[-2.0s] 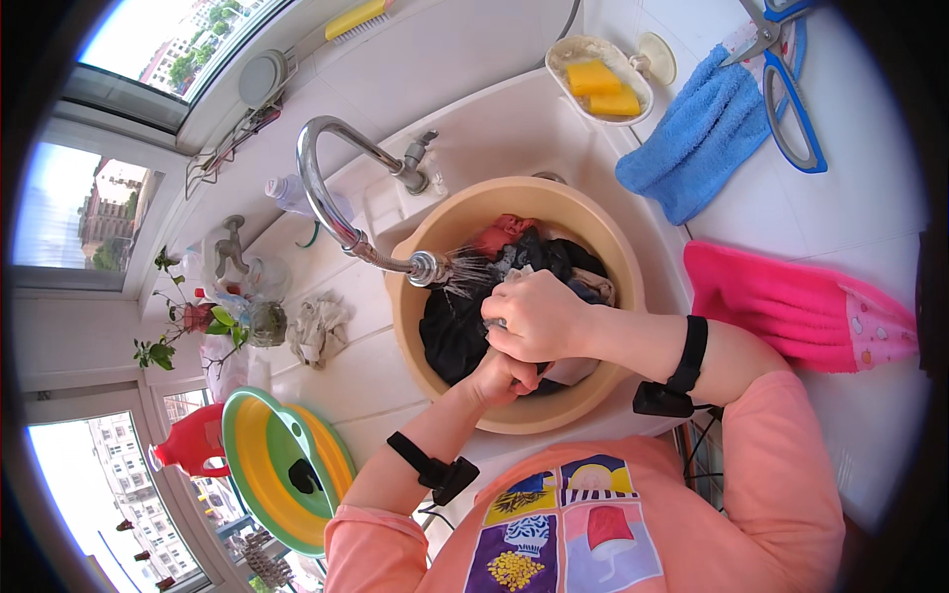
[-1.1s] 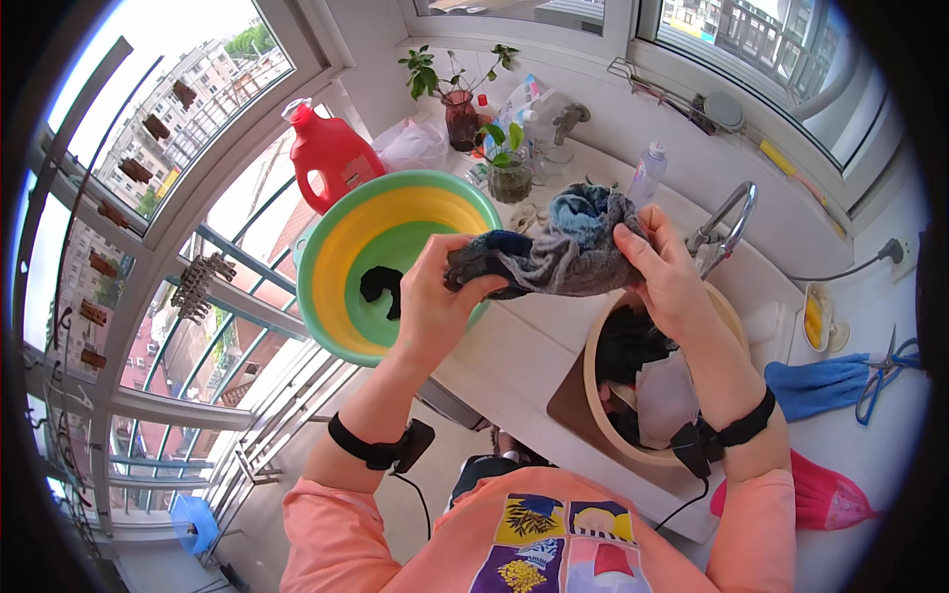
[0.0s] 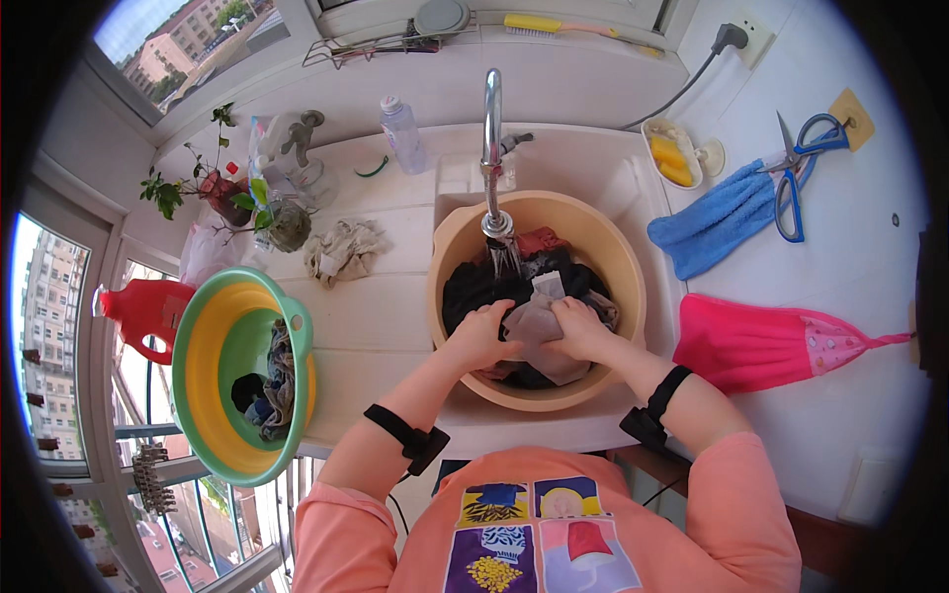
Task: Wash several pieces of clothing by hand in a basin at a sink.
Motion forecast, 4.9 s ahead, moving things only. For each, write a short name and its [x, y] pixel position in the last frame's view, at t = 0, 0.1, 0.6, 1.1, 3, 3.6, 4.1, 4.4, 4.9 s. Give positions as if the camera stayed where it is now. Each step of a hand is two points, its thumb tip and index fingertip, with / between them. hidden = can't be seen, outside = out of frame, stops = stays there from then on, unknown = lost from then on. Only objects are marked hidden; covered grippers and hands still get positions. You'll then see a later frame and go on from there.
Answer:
pale mauve garment: [540, 329] [540, 317] [502, 275] [511, 256] hidden [504, 247] [513, 251] [518, 253] [486, 262]
left hand: [516, 341]/[507, 303] [523, 337]/[508, 291] [477, 244]/[496, 251] [496, 248]/[503, 251] [479, 256]/[497, 258] [458, 228]/[490, 232] [478, 259]/[494, 266] [482, 251]/[478, 245] [459, 244]/[483, 239]
right hand: [547, 344]/[551, 303] [546, 337]/[549, 296] [494, 261]/[504, 246] [504, 246]/[523, 254] [476, 258]/[483, 247] [473, 274]/[481, 251] [481, 252]/[491, 241] [536, 226]/[520, 230] [463, 273]/[479, 250]

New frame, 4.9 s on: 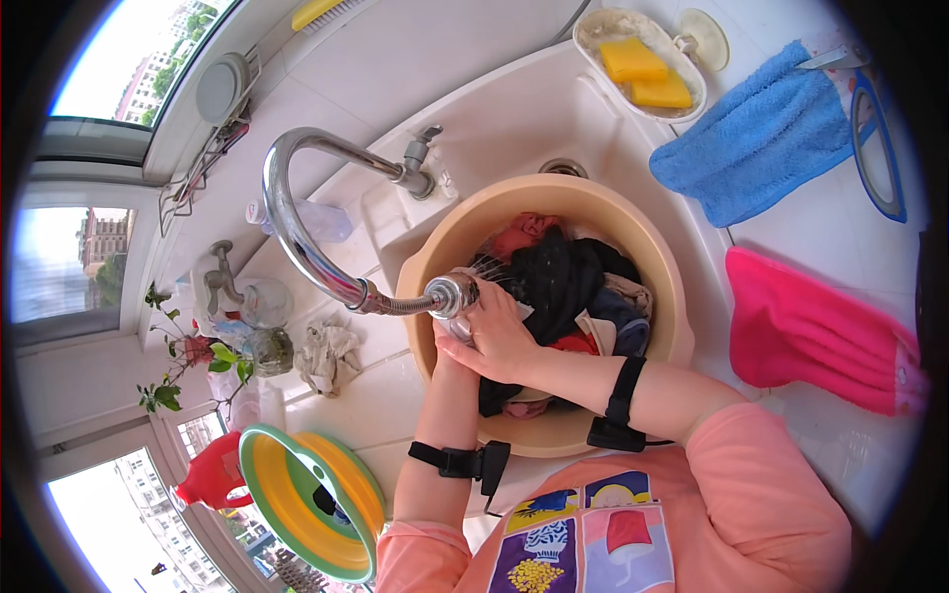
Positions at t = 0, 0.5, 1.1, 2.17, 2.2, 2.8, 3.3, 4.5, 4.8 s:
pale mauve garment: [460, 326] [499, 277] [484, 296] [487, 267] [487, 267] [524, 315] [518, 290] [545, 374] [535, 352]
left hand: [430, 296]/[453, 278] [463, 277]/[483, 273] [454, 291]/[470, 276] [513, 299]/[497, 276] [514, 297]/[498, 275] [506, 347]/[502, 302] [550, 331]/[491, 267] [577, 403]/[563, 385] [581, 379]/[563, 349]
right hand: [445, 339]/[452, 295] [503, 228]/[493, 240] [476, 251]/[468, 247] [486, 248]/[471, 256] [488, 247]/[472, 255] [502, 271]/[494, 283] [496, 303]/[505, 285] [527, 350]/[535, 358] [518, 333]/[525, 337]

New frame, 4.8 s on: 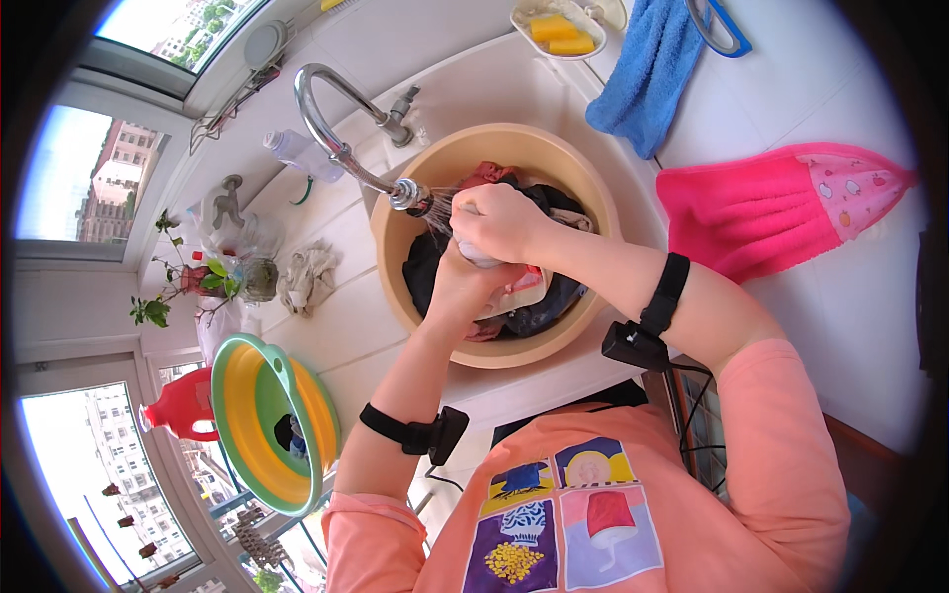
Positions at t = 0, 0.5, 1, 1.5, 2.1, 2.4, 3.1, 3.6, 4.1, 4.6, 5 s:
pale mauve garment: [479, 254] [255, 343] [288, 441] stops
red garment with beige band: [522, 288] [522, 288] [522, 288] [513, 280] [431, 166] [450, 198] [462, 214] [420, 255] [465, 227] [477, 242] [444, 246]
black garment: [426, 268] [426, 268] [426, 268] [453, 261] [465, 258] [478, 269] [487, 276] stops
left hand: [517, 272]/[503, 251] [279, 382]/[233, 349] [298, 463]/[260, 456] [433, 300]/[424, 273] [493, 293]/[498, 250] [514, 321]/[516, 288] [411, 206]/[439, 204] [411, 242]/[426, 220] [436, 212]/[467, 208] [444, 218]/[474, 234] [420, 216]/[448, 210]
right hand: [458, 216]/[467, 230] [253, 357]/[246, 324] [326, 345]/[330, 340] [551, 254]/[541, 244] [455, 119]/[466, 113] [476, 164]/[470, 148] [455, 198]/[450, 190] [415, 267]/[407, 242] [461, 174]/[452, 186] [452, 193]/[457, 205] [445, 226]/[440, 218]

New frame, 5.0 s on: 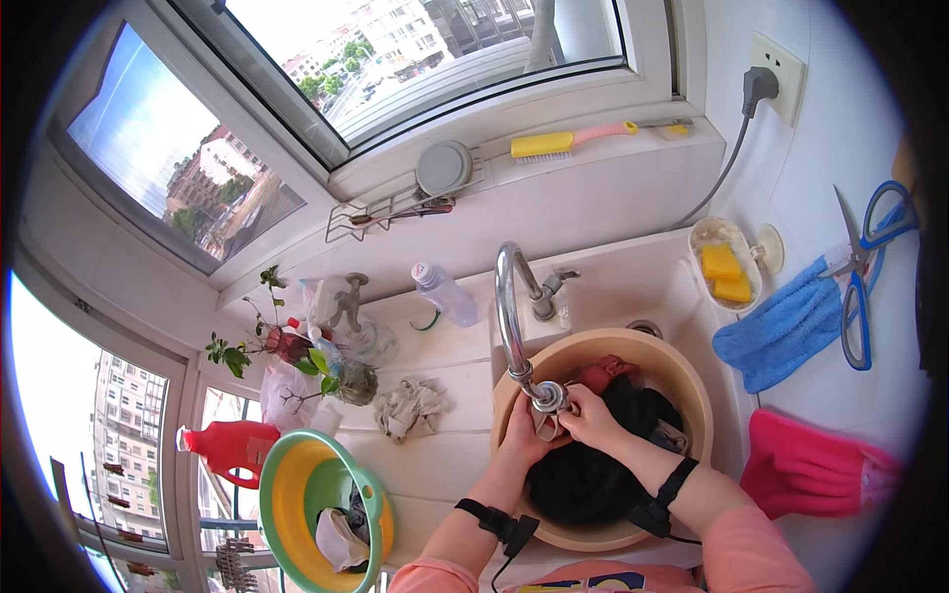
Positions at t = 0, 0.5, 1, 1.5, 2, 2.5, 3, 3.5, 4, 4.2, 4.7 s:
red garment with beige band: [550, 424] [560, 416] [570, 407] [570, 412] [575, 400] [573, 401] [571, 402] [569, 435] [569, 432] stops
left hand: [533, 387]/[560, 387] [548, 393]/[571, 397] [539, 391]/[561, 389] [541, 389]/[565, 384] [542, 388]/[567, 379] [529, 393]/[550, 390] [543, 395]/[558, 391] [551, 398]/[567, 421] [536, 388]/[558, 386] [547, 396]/[557, 405] [542, 405]/[550, 413]
right hand: [558, 408]/[554, 398] [546, 399]/[546, 392] [566, 421]/[566, 374] [576, 417]/[557, 374] [589, 406]/[566, 368] [537, 427]/[531, 412] [572, 368]/[563, 366] [552, 398]/[553, 390] [535, 416]/[534, 408] [542, 404]/[540, 395] [569, 383]/[569, 379]

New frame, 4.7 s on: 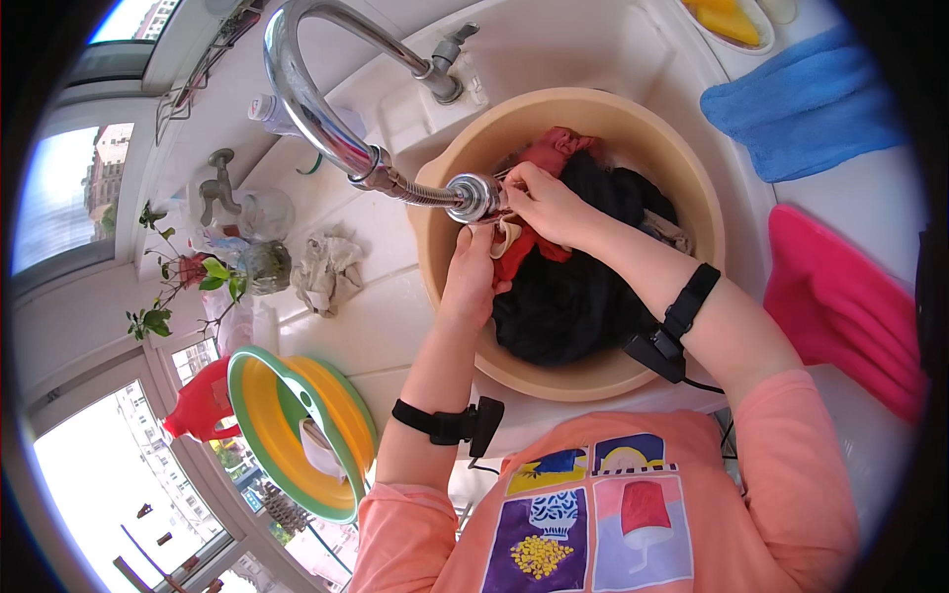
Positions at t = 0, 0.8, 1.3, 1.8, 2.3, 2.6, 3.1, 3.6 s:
red garment with beige band: [519, 242] [503, 205] [499, 226] [506, 230] [521, 202] [553, 177] [557, 249] [505, 257]
curved chrome faucet spout: [289, 77] [289, 77] [289, 77] [289, 77] [381, 39] [365, 13] stops
left hand: [480, 216]/[497, 223] [478, 221]/[437, 176] [525, 245]/[476, 195] [522, 221]/[508, 208] [533, 186]/[516, 172] [569, 189]/[522, 148] [542, 271]/[540, 209] [556, 270]/[497, 209]
right hand: [509, 179]/[510, 174] [507, 190]/[505, 160] [502, 214]/[479, 181] [512, 205]/[478, 182] [523, 185]/[506, 135] [580, 150]/[562, 103] [536, 182]/[509, 224] [489, 216]/[501, 203]

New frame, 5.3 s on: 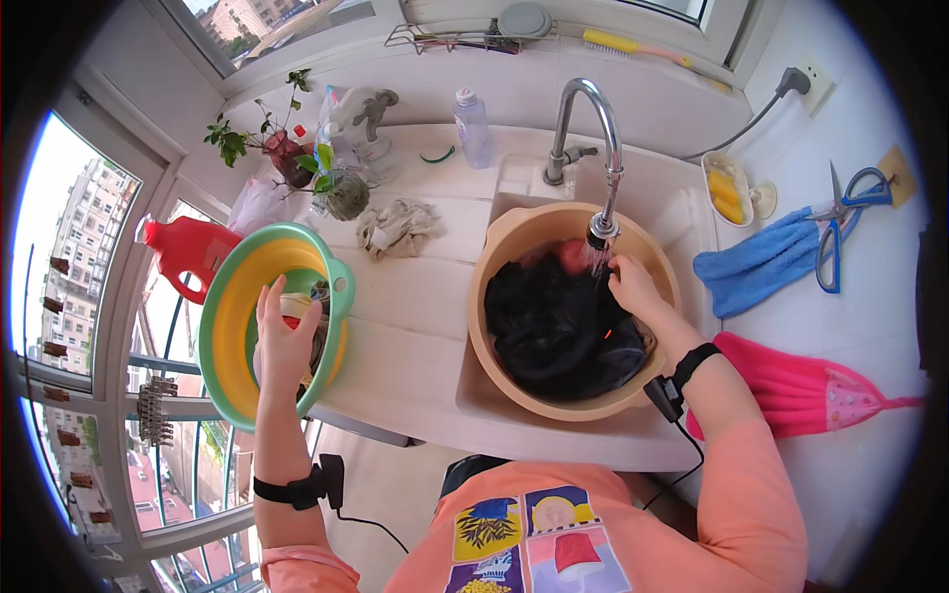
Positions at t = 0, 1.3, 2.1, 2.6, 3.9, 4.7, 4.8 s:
coral pink garment: [575, 256] [575, 256] [554, 257] [569, 233] [572, 271] [566, 253] [562, 246]
black garment: [549, 323] [552, 340] stops
left hand: [315, 304]/[280, 276] [521, 342]/[529, 324] [547, 292]/[539, 279] [544, 236]/[555, 239] [544, 300]/[550, 275] [534, 237]/[548, 252] [534, 231]/[552, 244]
right hand: [611, 272]/[611, 261] [566, 340]/[577, 316] [563, 295]/[572, 274] [551, 262]/[566, 232] [576, 291]/[583, 265] [583, 256]/[575, 243] [584, 247]/[575, 233]

